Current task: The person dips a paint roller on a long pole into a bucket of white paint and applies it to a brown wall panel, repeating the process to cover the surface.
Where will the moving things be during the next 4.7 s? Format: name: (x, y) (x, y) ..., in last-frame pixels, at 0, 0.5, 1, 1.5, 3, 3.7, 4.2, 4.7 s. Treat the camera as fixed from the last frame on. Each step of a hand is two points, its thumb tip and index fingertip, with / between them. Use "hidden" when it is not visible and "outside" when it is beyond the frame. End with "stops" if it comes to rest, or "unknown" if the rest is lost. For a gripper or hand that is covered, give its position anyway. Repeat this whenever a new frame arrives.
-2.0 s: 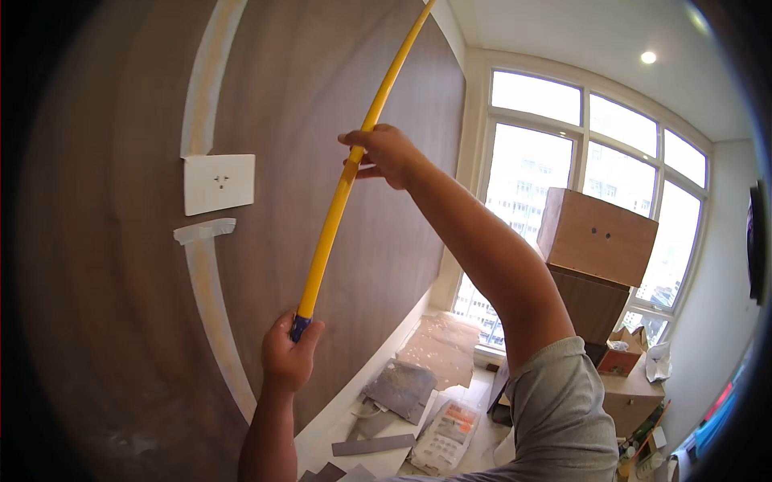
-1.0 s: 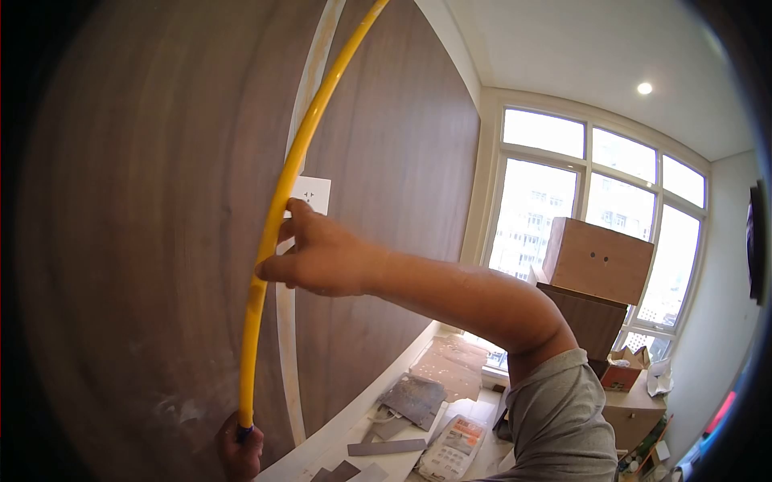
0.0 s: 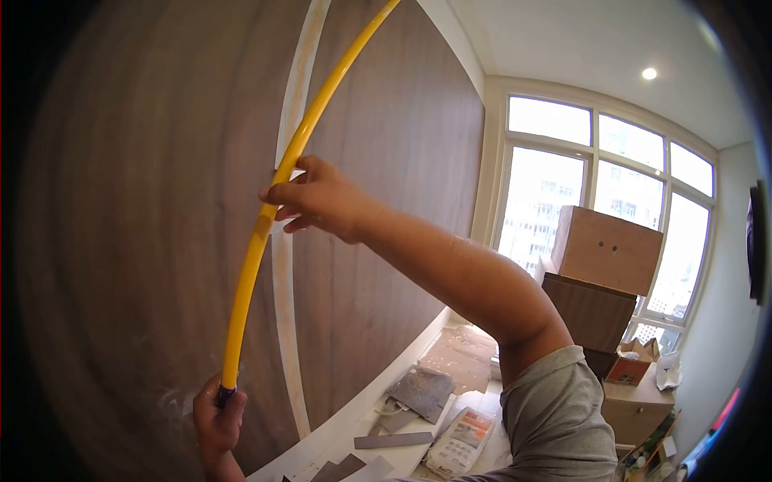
paint roller on long yellow pole: (282, 175) (351, 172) (394, 165) (352, 170) (264, 194) (371, 161) (341, 180) (261, 220)
left hand: (241, 392)/(236, 378) (306, 325)/(301, 322) (361, 273)/(353, 271) (305, 340)/(300, 333) (233, 400)/(228, 379) (320, 330)/(314, 323) (293, 376)/(288, 362) (250, 433)/(246, 413)
right hand: (262, 196)/(288, 175) (349, 146)/(352, 152) (393, 136)/(395, 141) (336, 179)/(356, 165) (247, 233)/(286, 175) (353, 169)/(375, 156) (314, 207)/(345, 176) (221, 300)/(279, 214)

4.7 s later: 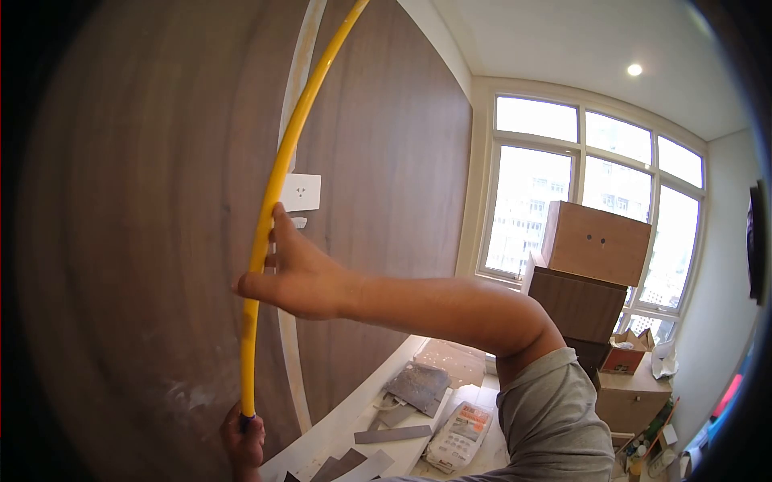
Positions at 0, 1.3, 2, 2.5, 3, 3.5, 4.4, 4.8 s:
paint roller on long yellow pole: (267, 217) (333, 174) (401, 171) (424, 172) (398, 166) (320, 189) (337, 229) (458, 298)
left hand: (257, 418)/(252, 400) (282, 365)/(280, 351) (365, 289)/(361, 286) (396, 259)/(393, 258) (356, 302)/(354, 301) (282, 375)/(277, 360) (312, 450)/(308, 441) (387, 470)/(384, 470)
right hand: (236, 284)/(284, 211) (315, 194)/(341, 166) (394, 156)/(397, 156) (418, 153)/(417, 155) (382, 172)/(387, 169) (293, 217)/(329, 182) (330, 264)/(348, 230) (462, 340)/(458, 323)

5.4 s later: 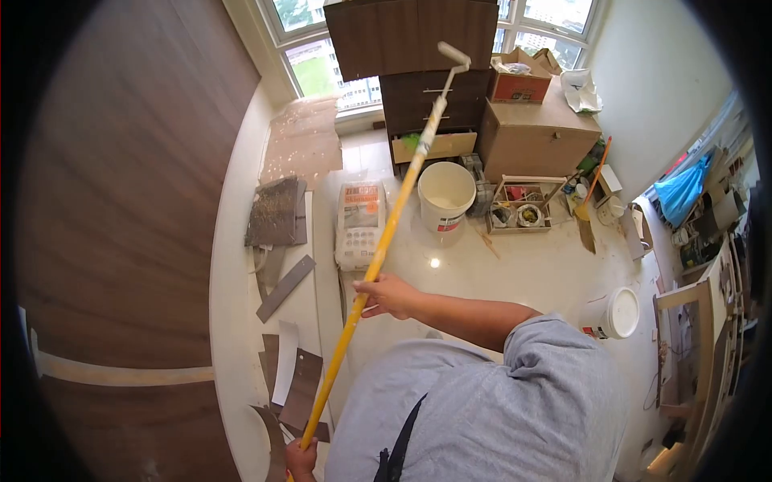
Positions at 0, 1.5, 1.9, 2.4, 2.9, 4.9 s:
paint roller on long yellow pole: (379, 259) (383, 209) (387, 204) (385, 211) (371, 242) hidden
left hand: (316, 440)/(309, 445) (342, 209)/(329, 208) (344, 200)/(331, 198) (317, 239)/(303, 233) (282, 316)/(271, 312) unknown
right hand: (354, 283)/(356, 291) (406, 204)/(404, 209) (407, 200)/(405, 204) (401, 207)/(401, 210) (391, 228)/(391, 232) unknown

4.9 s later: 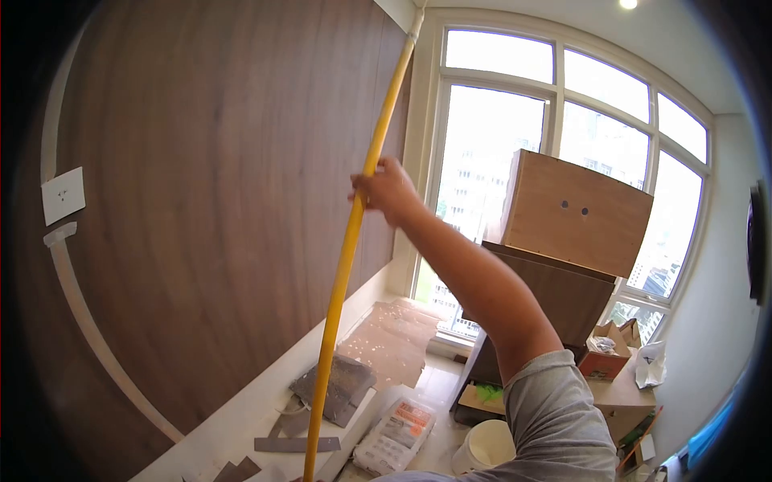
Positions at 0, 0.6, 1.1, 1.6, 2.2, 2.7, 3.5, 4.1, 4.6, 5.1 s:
paint roller on long yellow pole: hidden (332, 143) (360, 142) (378, 139) (373, 146) (340, 157) (335, 152) (372, 142) (387, 137) (365, 144)

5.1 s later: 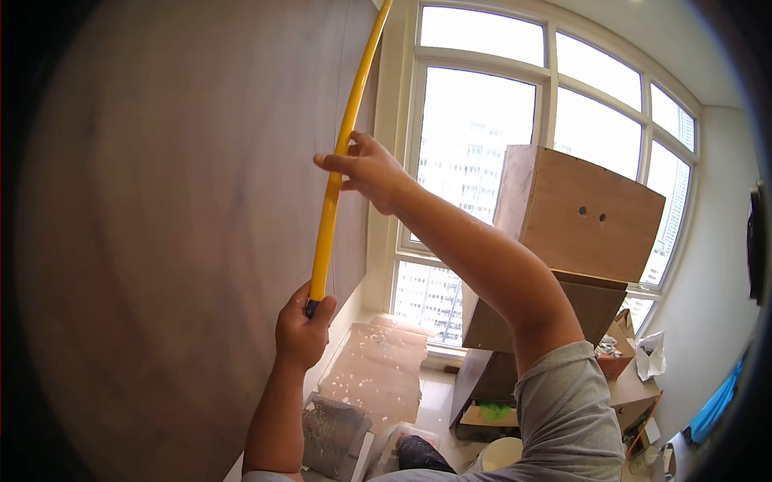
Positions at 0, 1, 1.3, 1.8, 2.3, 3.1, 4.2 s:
paint roller on long yellow pole: (341, 147) (250, 153) (285, 154) (337, 127) (324, 146) (177, 219) (322, 133)
left hand: (334, 297)/(326, 283) (252, 363)/(248, 340) (275, 286)/(275, 276) (327, 211)/(324, 214) (314, 251)/(312, 244) (221, 447)/(213, 411) (306, 237)/(306, 240)
right hand: (313, 159)/(345, 145) (211, 175)/(267, 147) (268, 128)/(301, 124) (327, 104)/(333, 114) (311, 123)/(324, 129) (111, 329)/(202, 207) (309, 107)/(320, 117)

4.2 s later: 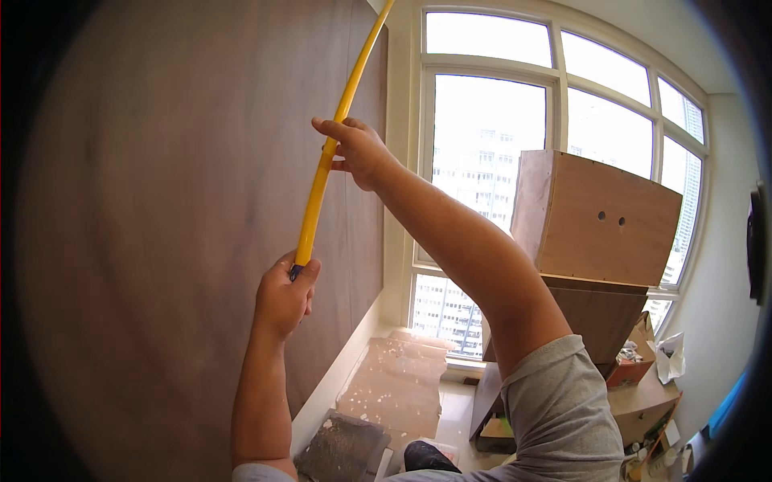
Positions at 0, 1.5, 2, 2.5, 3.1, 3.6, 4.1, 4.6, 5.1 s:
paint roller on long yellow pole: (329, 148) (281, 226) (428, 331) (631, 402) (688, 431) outside outside outside outside
left hand: (317, 260)/(318, 262) (306, 450)/(293, 419) outside outside unknown
right hand: (314, 120)/(327, 131) (229, 348)/(299, 239) (455, 435)/(469, 379) outside/(637, 456) unknown

